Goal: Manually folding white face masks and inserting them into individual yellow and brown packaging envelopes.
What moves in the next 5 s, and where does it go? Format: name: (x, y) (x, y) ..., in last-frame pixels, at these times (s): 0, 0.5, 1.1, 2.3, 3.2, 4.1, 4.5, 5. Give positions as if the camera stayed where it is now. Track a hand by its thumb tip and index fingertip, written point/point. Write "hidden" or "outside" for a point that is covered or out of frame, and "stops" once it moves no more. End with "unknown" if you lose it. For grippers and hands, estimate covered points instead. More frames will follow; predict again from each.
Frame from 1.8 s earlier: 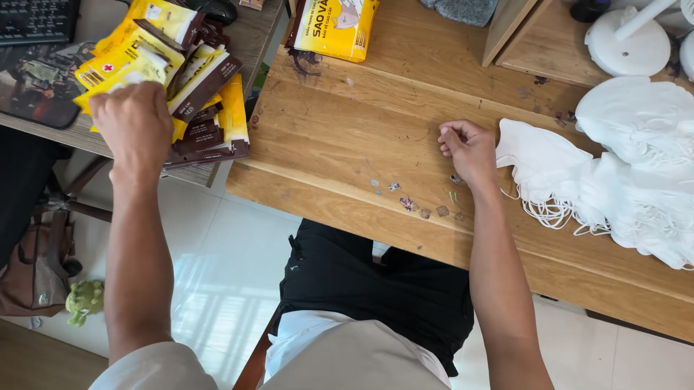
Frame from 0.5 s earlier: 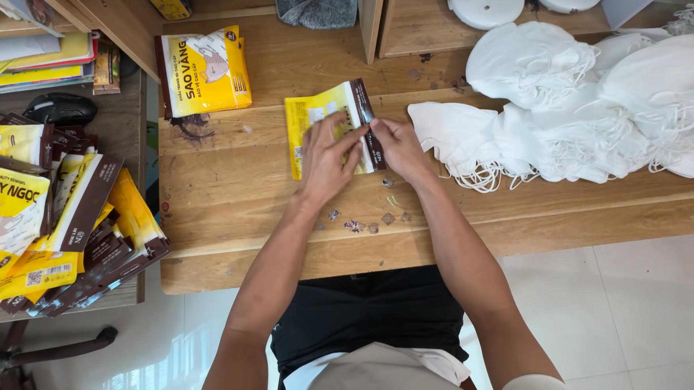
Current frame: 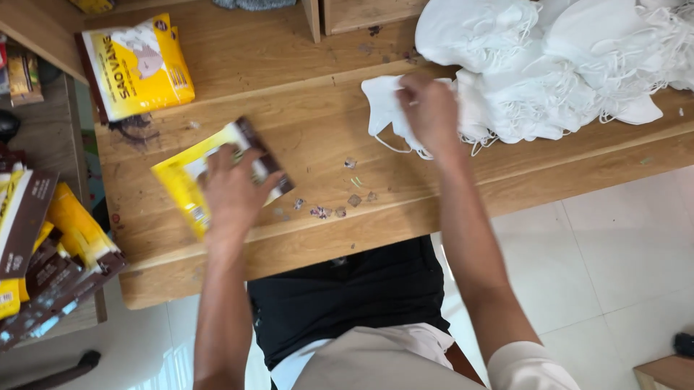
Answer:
yellow and brown Duy Ngoc envelope: (220, 175) (170, 223) stops
stack of white face masks: (390, 105) (388, 92) (301, 116) (302, 130) (291, 119) (315, 144) (305, 141) (295, 127)
white face mask: hidden hidden (389, 96) (399, 97) (369, 68) hidden hidden hidden
left hand: (278, 178)/(260, 157) (332, 144)/(326, 128) (293, 100)/(305, 91) (276, 91)/(306, 98) (255, 105)/(292, 72) (314, 123)/(322, 110) (292, 112)/(308, 103) (282, 107)/(289, 99)
right hand: (399, 93)/(398, 86) (409, 90)/(419, 80) (321, 171)/(318, 92) (399, 97)/(424, 74) (389, 81)/(384, 61) (328, 120)/(328, 96) (342, 111)/(337, 106) (416, 102)/(425, 71)

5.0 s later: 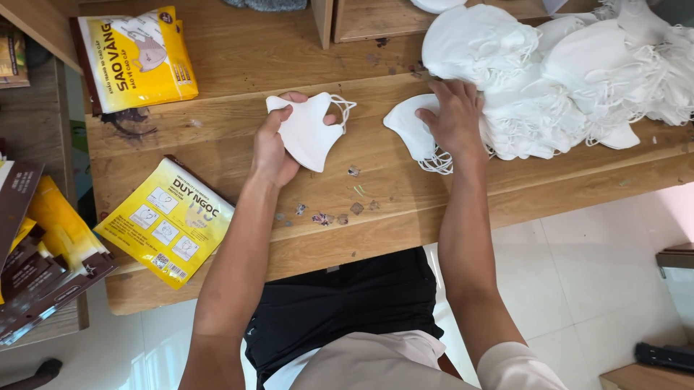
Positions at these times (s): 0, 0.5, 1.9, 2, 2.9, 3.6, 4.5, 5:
stack of white face masks: (307, 130) (310, 133) (315, 133) (313, 131) (315, 143) (317, 142) (313, 141) (305, 136)
white face mask: (415, 121) (433, 65) hidden hidden hidden hidden hidden hidden
white face mask: hidden hidden (425, 123) (425, 123) (425, 123) (425, 123) (417, 93) (405, 108)
left hand: (294, 109)/(301, 102) (296, 105)/(309, 104) (302, 107)/(324, 96) (305, 109)/(323, 94) (313, 145)/(330, 115) (309, 150)/(329, 112) (303, 133)/(319, 115) (273, 92)/(316, 101)
right hand: (419, 113)/(429, 83) (451, 74)/(452, 72) (307, 173)/(294, 142) (310, 196)/(295, 141) (362, 135)/(348, 116) (360, 118)/(362, 95) (440, 72)/(437, 70) (412, 109)/(421, 87)

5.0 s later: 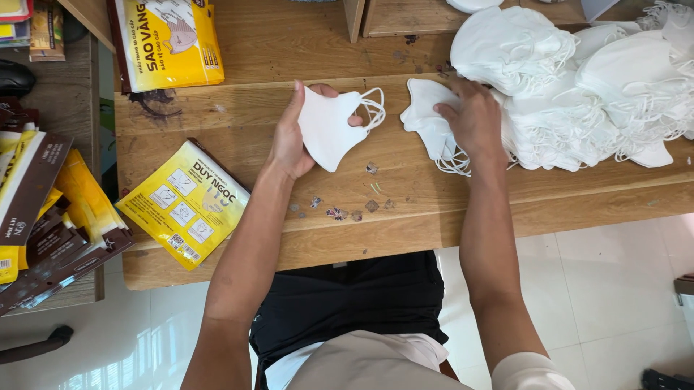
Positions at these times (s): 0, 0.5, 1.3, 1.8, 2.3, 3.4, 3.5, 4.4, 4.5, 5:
stack of white face masks: (329, 127) (325, 123) (324, 120) (331, 110) (329, 123) (339, 122) (339, 123) (341, 113) (342, 115) (348, 129)
white face mask: (432, 106) (432, 105) (453, 72) hidden hidden hidden hidden hidden hidden hidden
left hand: (301, 80)/(343, 93) (290, 76)/(328, 92) (280, 75)/(327, 87) (292, 82)/(340, 77) (326, 102)/(336, 90) (344, 145)/(353, 107) (348, 142)/(352, 107) (343, 138)/(349, 94) (341, 134)/(344, 99) (352, 147)/(362, 115)
right hand: (437, 108)/(449, 87) (439, 108)/(449, 75) (479, 66)/(481, 66) (326, 144)/(315, 119) (345, 122)/(350, 95) (362, 124)/(353, 94) (358, 117)/(352, 91) (370, 105)/(371, 94) (367, 111)/(369, 97) (359, 112)/(353, 84)

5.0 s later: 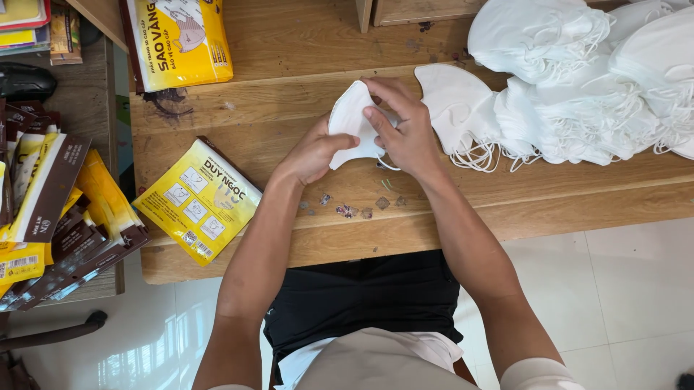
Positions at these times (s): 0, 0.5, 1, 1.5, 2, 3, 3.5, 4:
stack of white face masks: (356, 125) (362, 126) (363, 133) (319, 91) (328, 96) (329, 87) (338, 93) (339, 94)
left hand: (361, 143)/(371, 109) (372, 150)/(380, 116) (370, 153)/(382, 122) (322, 90)/(328, 69) (323, 86)/(340, 72) (294, 79)/(334, 79) (339, 100)/(344, 78) (344, 98)/(350, 82)
right hand: (366, 108)/(359, 78) (369, 111)/(368, 74) (367, 110)/(362, 86) (471, 77)/(468, 63) (458, 87)/(470, 61) (335, 122)/(328, 116) (353, 106)/(369, 88) (366, 103)/(369, 107)

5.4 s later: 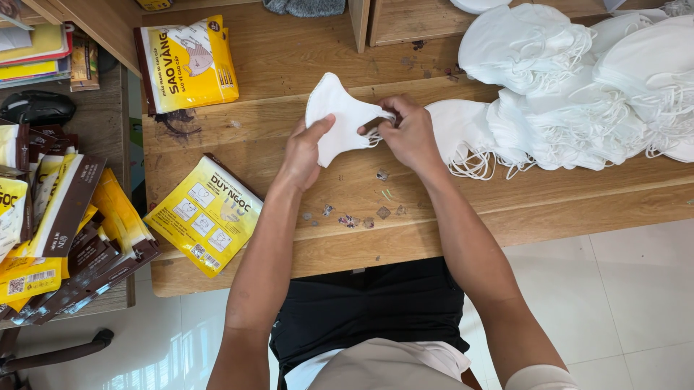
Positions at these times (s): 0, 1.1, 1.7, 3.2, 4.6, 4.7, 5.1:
stack of white face masks: (338, 118) (343, 129) (323, 116) (331, 119) stops
white face mask: (459, 126) (459, 126) (459, 126) (443, 126) (451, 95) (449, 92) (359, 79)
left hand: (336, 111)/(342, 103) (346, 126)/(357, 105) (322, 100)/(337, 92) (291, 93)/(342, 89) (302, 95)/(345, 88) (305, 97)/(345, 89) (308, 100)/(348, 90)
right hand: (381, 127)/(372, 112) (360, 145)/(349, 114) (373, 121)/(375, 103) (456, 125)/(461, 92) (472, 75)/(471, 75) (471, 71)/(468, 71) (378, 130)/(366, 98)

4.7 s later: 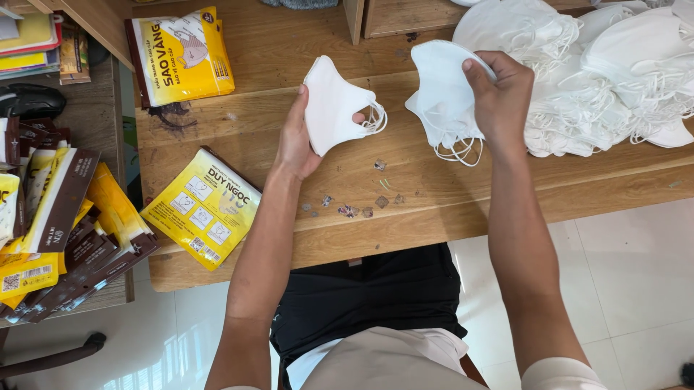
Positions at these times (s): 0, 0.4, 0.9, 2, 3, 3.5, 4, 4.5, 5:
stack of white face masks: (333, 105) (332, 105) (331, 95) (331, 106) (339, 115) (331, 124) (330, 112) (327, 112) (332, 114)
white face mask: (447, 76) (360, 63) hidden hidden hidden hidden hidden hidden hidden
left hand: (303, 85)/(341, 78) (306, 88)/(344, 80) (302, 84)/(346, 87) (327, 109)/(338, 89) (325, 101)/(356, 94) (333, 110)/(347, 98) (306, 84)/(336, 73) (304, 83)/(335, 73) (310, 85)/(342, 78)
right hand: (465, 59)/(462, 58) (375, 118)/(364, 86) (328, 141)/(318, 119) (373, 109)/(373, 92) (332, 157)/(347, 84) (333, 166)/(334, 93) (448, 107)/(450, 81) (452, 103)/(447, 72) (455, 86)/(457, 72)

